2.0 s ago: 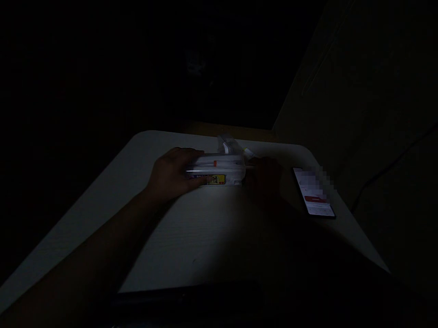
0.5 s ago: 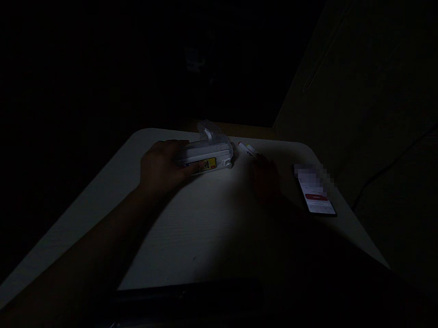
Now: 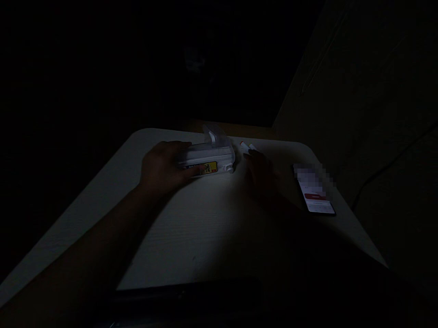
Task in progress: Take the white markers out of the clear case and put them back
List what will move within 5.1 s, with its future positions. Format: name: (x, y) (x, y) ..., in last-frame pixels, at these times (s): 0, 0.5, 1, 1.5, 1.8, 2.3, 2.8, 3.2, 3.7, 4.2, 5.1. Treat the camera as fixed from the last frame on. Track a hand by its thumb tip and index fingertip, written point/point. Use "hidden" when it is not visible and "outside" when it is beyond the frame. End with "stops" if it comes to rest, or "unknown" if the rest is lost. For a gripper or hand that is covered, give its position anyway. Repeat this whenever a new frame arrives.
white marker with dark tip: hidden hidden hidden hidden (220, 156) (249, 157) (252, 160) (251, 159) (254, 157) (256, 154) (256, 154)
left hand: (205, 169)/(191, 145) (206, 175)/(200, 150) (207, 174)/(199, 149) (206, 175)/(199, 149) (207, 176)/(199, 150) (204, 169)/(191, 145) (201, 166)/(188, 144) (200, 165)/(188, 144) (201, 166)/(187, 144) (200, 166)/(187, 144) (206, 173)/(198, 149)
right hand: (249, 171)/(244, 156) (242, 173)/(236, 159) (246, 172)/(240, 159) (247, 171)/(240, 158) (246, 170)/(241, 155) (253, 163)/(257, 155) (249, 166)/(254, 157) (251, 170)/(247, 161) unknown

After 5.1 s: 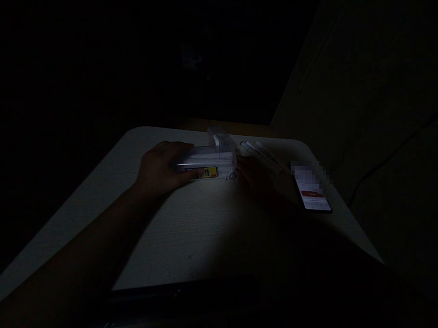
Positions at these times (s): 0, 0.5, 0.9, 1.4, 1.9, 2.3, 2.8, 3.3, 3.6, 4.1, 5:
clear plastic marker case: (206, 162) (206, 162) (206, 162) (206, 162) (206, 162) (206, 161) (200, 155) (200, 154) (200, 155) stops
white marker with purple tip: hidden hidden hidden (215, 158) (230, 161) (246, 160) (246, 152) (247, 143) (244, 157) (242, 160) (247, 150)
left hand: (202, 171)/(194, 148) (202, 172)/(194, 148) (202, 172)/(193, 147) (202, 172)/(192, 147) (202, 171)/(192, 146) (202, 170)/(191, 146) (197, 162)/(181, 141) (197, 165)/(183, 141) (198, 163)/(183, 141) (196, 164)/(183, 141) (199, 167)/(186, 144)
right hand: (237, 173)/(231, 163) (242, 169)/(237, 165) (239, 172)/(234, 166) (240, 174)/(233, 165) (246, 166)/(245, 157) (255, 161)/(259, 151) unknown

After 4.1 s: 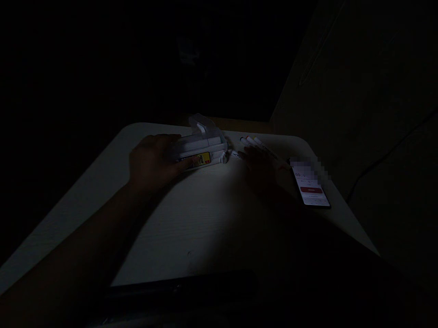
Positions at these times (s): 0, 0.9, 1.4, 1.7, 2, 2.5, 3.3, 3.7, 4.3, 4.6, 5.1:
clear plastic marker case: (198, 150) (200, 154) (204, 158) (205, 158) (204, 158) (202, 156) (196, 149) (197, 150) (198, 151) (201, 155) (202, 156)
white marker with purple tip: (241, 156) (247, 145) stops
white marker with light blue tip: hidden hidden hidden (215, 155) (220, 156) (240, 155) (249, 143) (245, 159) (242, 149) stops
left hand: (194, 160)/(181, 137) (197, 163)/(183, 140) (199, 168)/(190, 142) (200, 167)/(191, 142) (200, 167)/(190, 142) (200, 164)/(186, 140) (195, 158)/(179, 135) (196, 158)/(181, 136) (196, 159)/(182, 135) (198, 164)/(187, 139) (200, 167)/(190, 141)
right hand: (248, 164)/(238, 156) (244, 168)/(233, 152) (235, 167)/(231, 157) (237, 165)/(235, 156) (243, 164)/(235, 155) (250, 161)/(253, 156) (254, 158)/(254, 138) (249, 163)/(239, 152) (243, 163)/(241, 152) (244, 168)/(230, 153) (241, 170)/(231, 160)

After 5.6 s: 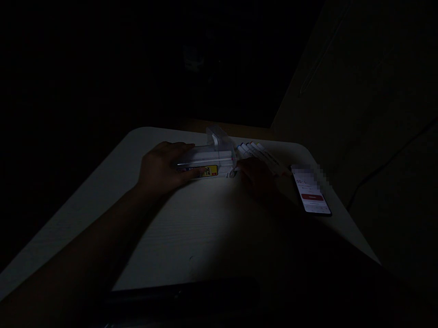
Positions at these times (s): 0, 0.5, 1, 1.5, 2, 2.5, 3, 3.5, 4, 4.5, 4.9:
white marker with pink tip: hidden hidden (219, 160) (241, 159) (243, 157) (241, 153) stops
white marker with pale green tip: hidden hidden hidden hidden hidden hidden hidden hidden (216, 164) (236, 161) (239, 160)
left hand: (203, 171)/(195, 147) (203, 172)/(195, 147) (204, 172)/(195, 148) (201, 166)/(188, 142) (200, 166)/(187, 141) (202, 173)/(195, 148) (204, 178)/(201, 152) (204, 178)/(201, 152) (205, 177)/(201, 152) (200, 169)/(192, 145) (200, 167)/(192, 144)
right hand: (242, 174)/(234, 166) (241, 175)/(232, 166) (243, 172)/(234, 164) (251, 168)/(247, 159) (251, 171)/(247, 162) (246, 172)/(238, 161) (241, 171)/(236, 166) (242, 171)/(237, 165) (243, 172)/(234, 165) (246, 171)/(248, 165) (246, 174)/(243, 158)

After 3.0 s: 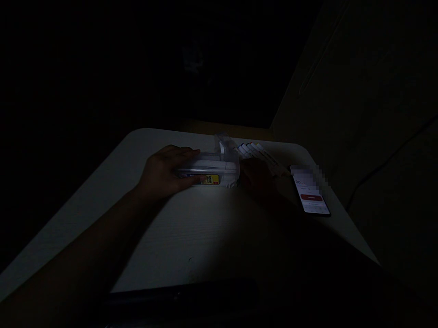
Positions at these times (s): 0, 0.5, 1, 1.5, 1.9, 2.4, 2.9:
clear plastic marker case: (208, 169) (208, 169) (207, 169) (203, 163) (202, 161) stops
white marker with pale green tip: hidden hidden (216, 165) (235, 163) (238, 161) (242, 164) (240, 160)
left hand: (203, 180)/(201, 154) (204, 179)/(201, 154) (204, 179)/(200, 153) (200, 170)/(191, 147) stops
right hand: (240, 172)/(235, 167) (241, 172)/(236, 166) (242, 173)/(234, 166) (245, 172)/(247, 166) (246, 175)/(242, 160) (249, 175)/(246, 165) (250, 175)/(243, 166)

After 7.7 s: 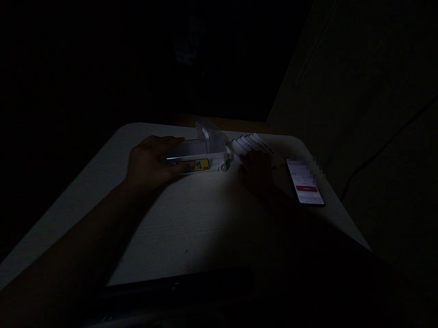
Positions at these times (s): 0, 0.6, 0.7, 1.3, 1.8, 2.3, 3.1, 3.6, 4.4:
white marker with pale green tip: (237, 159) (234, 155) (234, 154) (235, 151) stops
white marker: hidden hidden hidden hidden hidden (210, 157) (212, 158) (228, 152) (235, 154)
right hand: (242, 166)/(241, 160) (241, 168)/(232, 159) (240, 169)/(232, 159) (240, 169)/(237, 159) (237, 172)/(223, 159) (237, 167)/(230, 158) (234, 168)/(226, 158) (243, 168)/(233, 153) (243, 169)/(236, 158)

